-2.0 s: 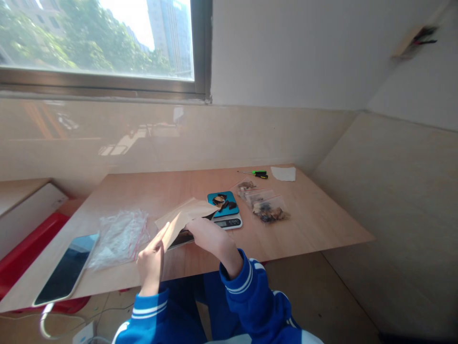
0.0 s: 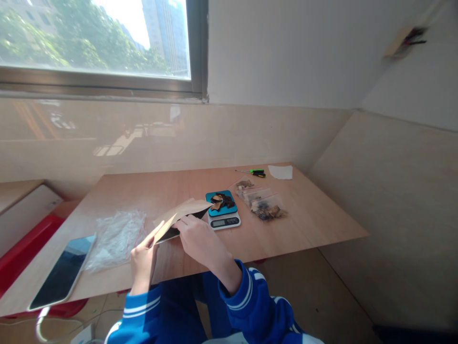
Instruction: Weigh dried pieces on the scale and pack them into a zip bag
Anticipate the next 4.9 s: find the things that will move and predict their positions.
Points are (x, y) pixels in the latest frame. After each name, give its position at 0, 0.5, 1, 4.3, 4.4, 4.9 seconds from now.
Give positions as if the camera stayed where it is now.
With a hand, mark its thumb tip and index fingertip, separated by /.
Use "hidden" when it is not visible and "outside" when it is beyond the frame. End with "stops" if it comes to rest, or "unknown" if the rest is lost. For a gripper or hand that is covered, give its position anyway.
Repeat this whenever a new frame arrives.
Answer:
brown paper pouch with red label: hidden (188, 224) (180, 222) (160, 202) (161, 202) (166, 203)
right hand: (181, 230)/(173, 230) (179, 232)/(172, 227) (177, 234)/(174, 235) (201, 197)/(201, 196) (198, 200)/(196, 200) (200, 198)/(198, 199)

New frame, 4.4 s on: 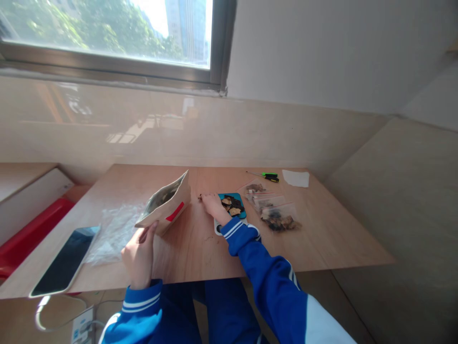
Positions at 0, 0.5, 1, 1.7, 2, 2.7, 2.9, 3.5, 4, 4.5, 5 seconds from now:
brown paper pouch with red label: (167, 204) (172, 206) (166, 203) (174, 198) (175, 196) (177, 192) stops
clear zip bag: hidden hidden hidden hidden hidden hidden (133, 229) (181, 224) (180, 231) (188, 240) (197, 235)
curled dried brown piece: (200, 199) (205, 198) (250, 193) (219, 197) stops
right hand: (204, 200)/(202, 200) (207, 198)/(205, 199) (250, 197)/(252, 191) (225, 199)/(223, 198) (259, 227)/(253, 228) (261, 248)/(255, 248) (258, 247)/(252, 249) (200, 235)/(193, 232) (225, 220)/(219, 215) (234, 210)/(232, 201) (238, 203)/(235, 198)

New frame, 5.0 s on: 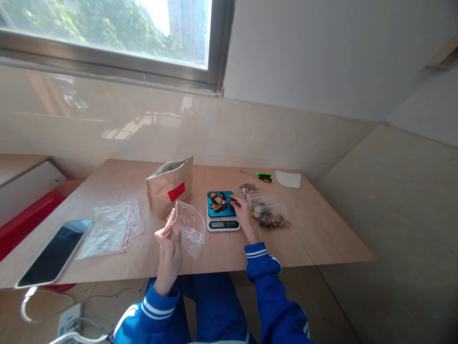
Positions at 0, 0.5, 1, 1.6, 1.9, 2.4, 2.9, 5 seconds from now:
clear zip bag: (189, 229) (198, 227) (196, 234) (190, 231) (191, 231) (191, 231) (192, 230) hidden
bunch of dried brown slices: (229, 202) (213, 204) (194, 231) hidden hidden hidden hidden hidden
bunch of dried brown slices: hidden hidden (221, 201) (219, 200) (220, 202) (232, 196) (224, 196) hidden
left hand: (179, 231)/(176, 228) (188, 227)/(185, 224) (184, 227)/(181, 227) (179, 227)/(175, 230) (177, 227)/(177, 219) (178, 226)/(176, 225) (183, 224)/(178, 226) unknown
right hand: (232, 201)/(229, 196) (204, 206)/(201, 197) (192, 222)/(187, 202) (211, 205)/(215, 194) (217, 203)/(217, 195) (231, 191)/(233, 187) (229, 190)/(224, 188) (210, 198)/(208, 191)

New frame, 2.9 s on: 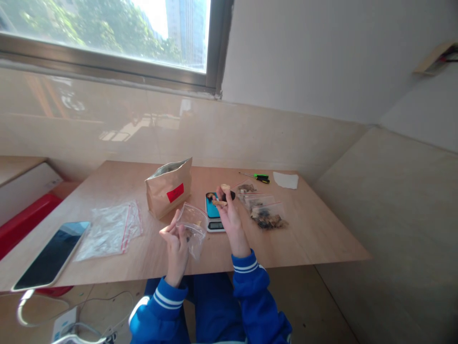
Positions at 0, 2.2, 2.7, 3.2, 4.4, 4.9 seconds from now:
clear zip bag: (192, 230) hidden hidden (188, 229) (206, 239) (201, 243)
right hand: (228, 190)/(223, 189) (209, 199)/(207, 192) (209, 197)/(206, 191) (199, 229)/(203, 208) (237, 219)/(229, 218) (234, 224)/(225, 226)

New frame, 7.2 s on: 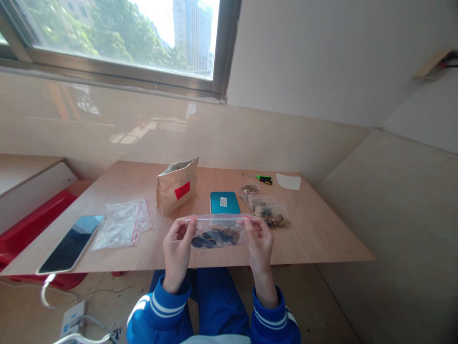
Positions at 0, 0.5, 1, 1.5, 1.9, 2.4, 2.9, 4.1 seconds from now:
left hand: (195, 220)/(194, 223) (199, 224)/(197, 222) (198, 227)/(197, 226) (199, 226)/(199, 224) (198, 226)/(197, 225) (199, 222)/(198, 221) (200, 229)/(200, 224) (203, 229)/(203, 226)
right hand: (245, 218)/(243, 220) (235, 219)/(234, 216) (234, 220)/(232, 223) (238, 220)/(234, 215) (231, 223)/(229, 224) (231, 219)/(229, 222) (223, 228)/(221, 227) (225, 221)/(225, 225)

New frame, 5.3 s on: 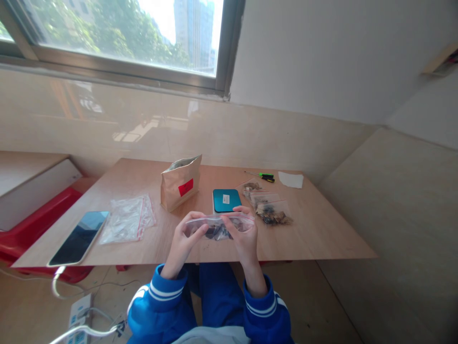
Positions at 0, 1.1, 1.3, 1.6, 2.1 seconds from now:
clear zip bag: (218, 228) (216, 230) (218, 234) (230, 238) (268, 222)
left hand: (209, 223)/(206, 221) (209, 225)/(211, 228) (206, 223)/(213, 232) (212, 225)/(222, 236) (169, 213)/(190, 214)
right hand: (223, 217)/(233, 210) (219, 222)/(226, 218) (233, 219)/(229, 215) (249, 214)/(238, 211) (286, 203)/(276, 201)

